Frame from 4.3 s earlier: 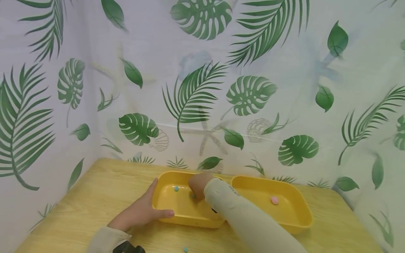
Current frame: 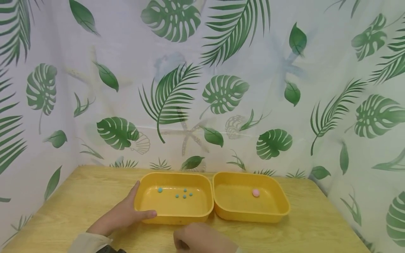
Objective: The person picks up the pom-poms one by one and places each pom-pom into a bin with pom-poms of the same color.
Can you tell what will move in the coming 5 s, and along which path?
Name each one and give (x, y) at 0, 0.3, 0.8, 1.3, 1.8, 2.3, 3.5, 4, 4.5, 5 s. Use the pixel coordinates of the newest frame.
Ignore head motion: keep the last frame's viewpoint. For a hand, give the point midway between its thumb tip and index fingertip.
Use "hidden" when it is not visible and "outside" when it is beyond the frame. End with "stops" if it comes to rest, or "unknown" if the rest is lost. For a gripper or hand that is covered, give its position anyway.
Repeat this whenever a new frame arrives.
small blue pom-pom: hidden hidden (209, 192) (212, 188) hidden hidden hidden (203, 182) hidden hidden
right hand: (188, 242) (198, 211) (216, 187) (216, 185) (215, 185) (215, 186) (214, 186) (209, 179) (193, 180) (187, 184)

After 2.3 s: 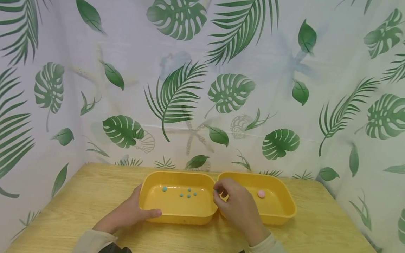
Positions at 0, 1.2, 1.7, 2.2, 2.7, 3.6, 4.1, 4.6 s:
small blue pom-pom: hidden hidden (208, 182) hidden hidden (189, 192) stops
right hand: (220, 186) (219, 187) (214, 179) (197, 179) (192, 184) (198, 173) (243, 185) (258, 192)

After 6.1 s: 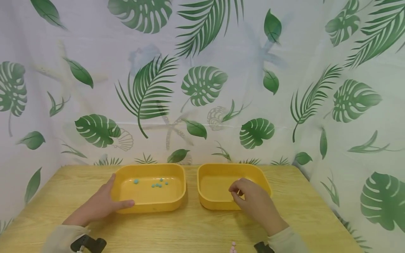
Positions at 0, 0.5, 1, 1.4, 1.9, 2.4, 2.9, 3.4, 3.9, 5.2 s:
yellow plastic bin: (152, 189) (148, 188) (142, 187) stops
small pink pom-pom: (234, 243) (234, 243) (234, 243) (234, 243) (234, 243) (234, 223) (235, 204) (235, 185) (229, 172) (220, 188)
right hand: (235, 188) (230, 193) (228, 197) (226, 199) (233, 208) (240, 234) (230, 205) (239, 182) (234, 170) (232, 178)

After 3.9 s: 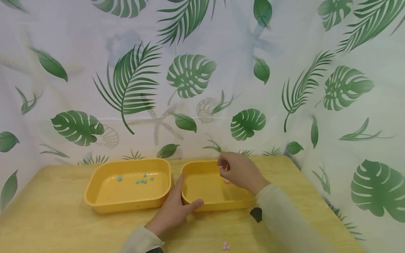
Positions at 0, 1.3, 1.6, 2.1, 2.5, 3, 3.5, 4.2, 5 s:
small pink pom-pom: (221, 167) (211, 184) stops
small pink pom-pom: (225, 244) (225, 244) (225, 244) (225, 244) (225, 244) hidden hidden (220, 219) (231, 184)
right hand: (226, 164) (224, 173) (236, 184) (238, 201) (232, 216) (227, 230) (226, 230) (224, 212) (236, 181)

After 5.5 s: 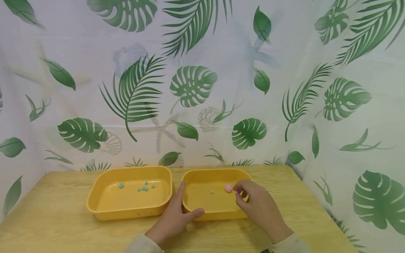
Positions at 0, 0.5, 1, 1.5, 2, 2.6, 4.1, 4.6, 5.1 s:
small pink pom-pom: (235, 191) (236, 191) (237, 191) (233, 183) hidden hidden (216, 192) stops
right hand: (239, 188) (240, 187) (241, 187) (237, 180) (225, 172) (219, 184) (239, 210) (238, 230) (229, 247)

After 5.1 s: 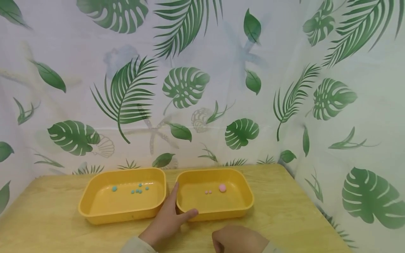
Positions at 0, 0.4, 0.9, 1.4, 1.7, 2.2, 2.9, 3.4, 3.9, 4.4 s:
small pink pom-pom: hidden hidden (217, 246) (226, 214) (231, 195) (230, 192) (233, 188) (231, 179) hidden hidden
right hand: (223, 246) (222, 245) (222, 237) (226, 207) (234, 192) (235, 187) (236, 185) (236, 176) (224, 171) (219, 178)

